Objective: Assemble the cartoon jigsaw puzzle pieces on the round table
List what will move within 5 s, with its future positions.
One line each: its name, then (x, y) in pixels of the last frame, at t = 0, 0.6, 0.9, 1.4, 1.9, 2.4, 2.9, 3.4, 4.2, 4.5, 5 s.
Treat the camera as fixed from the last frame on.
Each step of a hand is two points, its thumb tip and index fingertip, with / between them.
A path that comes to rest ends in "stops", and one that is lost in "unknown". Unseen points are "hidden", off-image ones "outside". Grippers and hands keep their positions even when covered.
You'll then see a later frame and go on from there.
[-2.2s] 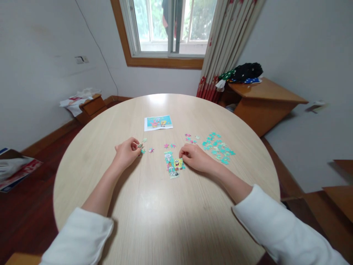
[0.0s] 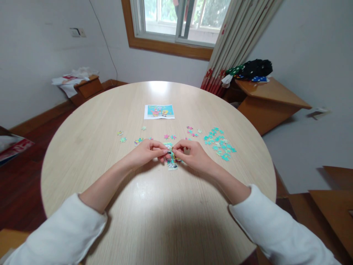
small puzzle piece with black shoe pattern: (170, 152) (169, 155) (170, 155) (170, 154) (171, 157) (176, 157) (177, 159) (177, 162) (177, 163) (179, 161) (181, 149)
left hand: (171, 153)/(169, 157) (171, 155)/(167, 161) (169, 155)/(165, 162) (169, 155)/(166, 161) (172, 157)/(169, 162) (167, 153)/(164, 155) (172, 163)/(173, 153) (171, 168)/(175, 156) stops
right hand: (173, 152)/(174, 156) (171, 153)/(172, 158) (171, 152)/(170, 154) (172, 152)/(168, 151) (171, 152)/(172, 156) (175, 154)/(176, 159) (176, 156)/(176, 161) (178, 159)/(177, 163) (180, 162)/(177, 165) (179, 159)/(179, 161) (180, 145)/(182, 146)

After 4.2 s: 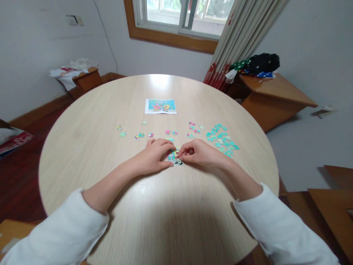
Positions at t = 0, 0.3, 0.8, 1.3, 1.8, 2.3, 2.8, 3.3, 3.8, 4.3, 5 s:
small puzzle piece with black shoe pattern: (179, 160) (180, 157) (183, 145) (182, 148) (182, 146) (186, 142) (183, 147) (183, 149) (182, 151) stops
left hand: (173, 164)/(176, 153) (173, 165)/(176, 152) (171, 163)/(175, 152) (171, 163)/(176, 156) (170, 161)/(174, 157) (169, 156)/(173, 155) (166, 152)/(171, 153) (165, 152)/(171, 152) stops
right hand: (181, 158)/(178, 162) (180, 155)/(180, 158) (183, 141)/(185, 142) (180, 145)/(181, 145) (181, 145)/(180, 143) (188, 141)/(183, 143) (182, 143)/(182, 144) (182, 146)/(180, 147) (182, 148)/(179, 150) (182, 151)/(179, 152) (184, 146)/(182, 148)

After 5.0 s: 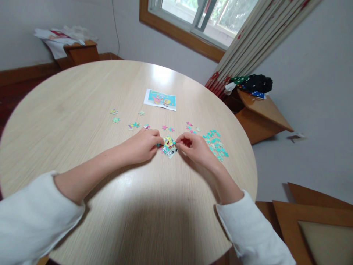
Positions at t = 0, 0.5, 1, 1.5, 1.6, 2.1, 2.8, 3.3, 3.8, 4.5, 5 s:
small puzzle piece with black shoe pattern: (175, 149) (174, 151) (175, 151) (175, 150) (176, 151) (176, 151) (176, 151) (175, 152) (171, 157) (167, 160) (166, 160)
left hand: (155, 145)/(163, 148) (156, 146)/(163, 148) (155, 145)/(163, 148) (156, 145)/(163, 148) (156, 145)/(163, 148) (156, 145)/(163, 148) (156, 145)/(162, 149) (157, 145)/(162, 149) (156, 145)/(161, 149) (154, 141)/(158, 144) (152, 136)/(156, 137)
right hand: (178, 144)/(176, 146) (180, 147)/(173, 150) (180, 146)/(174, 151) (182, 145)/(176, 150) (182, 144)/(176, 148) (183, 145)/(174, 143) (181, 145)/(173, 149) (182, 146)/(174, 145) (181, 149)/(174, 152) (180, 152)/(173, 156) (183, 143)/(176, 144)

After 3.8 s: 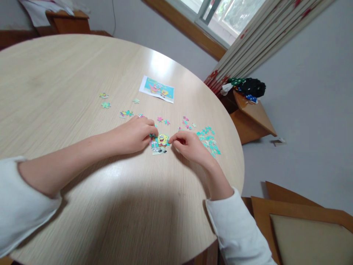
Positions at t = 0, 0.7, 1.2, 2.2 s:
left hand: (150, 137)/(154, 141) (148, 132)/(152, 136) (146, 127)/(149, 129) (149, 135)/(155, 140)
right hand: (176, 143)/(168, 145) (175, 146)/(166, 150) (178, 137)/(171, 137) (177, 136)/(170, 137)

